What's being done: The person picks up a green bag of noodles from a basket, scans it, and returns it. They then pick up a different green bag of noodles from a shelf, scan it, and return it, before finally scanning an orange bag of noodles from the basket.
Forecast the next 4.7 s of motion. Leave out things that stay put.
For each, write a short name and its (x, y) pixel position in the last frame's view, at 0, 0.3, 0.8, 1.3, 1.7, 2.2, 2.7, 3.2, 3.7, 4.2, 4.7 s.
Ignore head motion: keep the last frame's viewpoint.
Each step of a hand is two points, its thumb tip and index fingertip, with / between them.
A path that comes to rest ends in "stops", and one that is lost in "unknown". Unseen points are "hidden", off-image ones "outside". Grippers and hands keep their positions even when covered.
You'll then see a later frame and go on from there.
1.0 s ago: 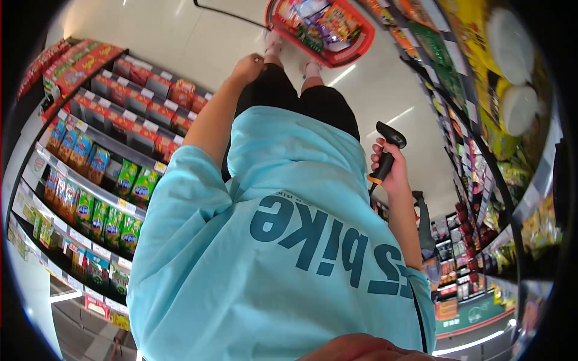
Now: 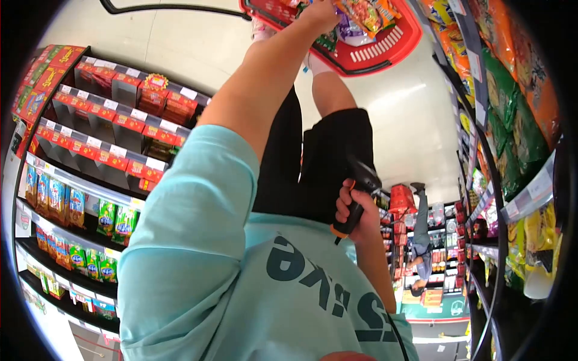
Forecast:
orange bag of noodles: (366, 13) (370, 13) (303, 114) outside outside outside outside outside outside outside hidden
black handheld barcode scanner: (358, 191) (362, 189) (384, 279) (423, 332) (420, 355) (420, 354) outside outside outside outside outside
left hand: (343, 18)/(335, 9) (339, 13)/(333, 9) (332, 120)/(325, 113) outside outside outside outside outside outside outside unknown
right hand: (356, 192)/(346, 184) (359, 191)/(351, 182) (386, 283)/(378, 269) (423, 336)/(424, 329) (417, 354)/(423, 356) (412, 358)/(429, 353) outside outside outside outside outside

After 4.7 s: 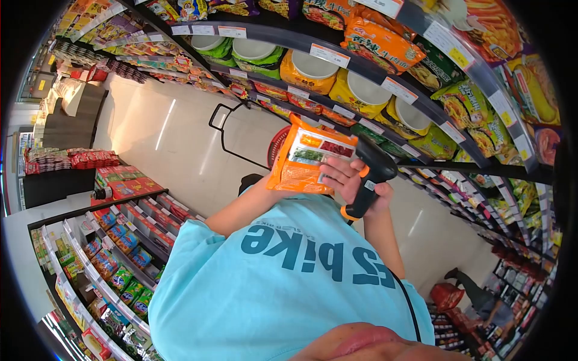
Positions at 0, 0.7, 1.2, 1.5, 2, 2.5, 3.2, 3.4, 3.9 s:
orange bag of noodles: (310, 159) (237, 138) (212, 148) (198, 154) (205, 174) (208, 153) (206, 147) stops
black handheld barcode scanner: (373, 173) (292, 171) (241, 177) (213, 179) (222, 206) (218, 226) (221, 211) (217, 209) (216, 206)
left hand: (304, 137)/(333, 144) (237, 121)/(267, 125) (217, 128)/(241, 136) (222, 136)/(226, 157) (206, 141)/(233, 161) (184, 130)/(221, 136) (172, 130)/(208, 123) stops
right hand: (379, 188)/(353, 162) (302, 183)/(279, 157) (246, 192)/(230, 164) (219, 196)/(202, 169) (218, 223)/(211, 186) (200, 250)/(218, 210) (205, 231)/(217, 213) (202, 229)/(213, 213) (202, 226)/(210, 211)

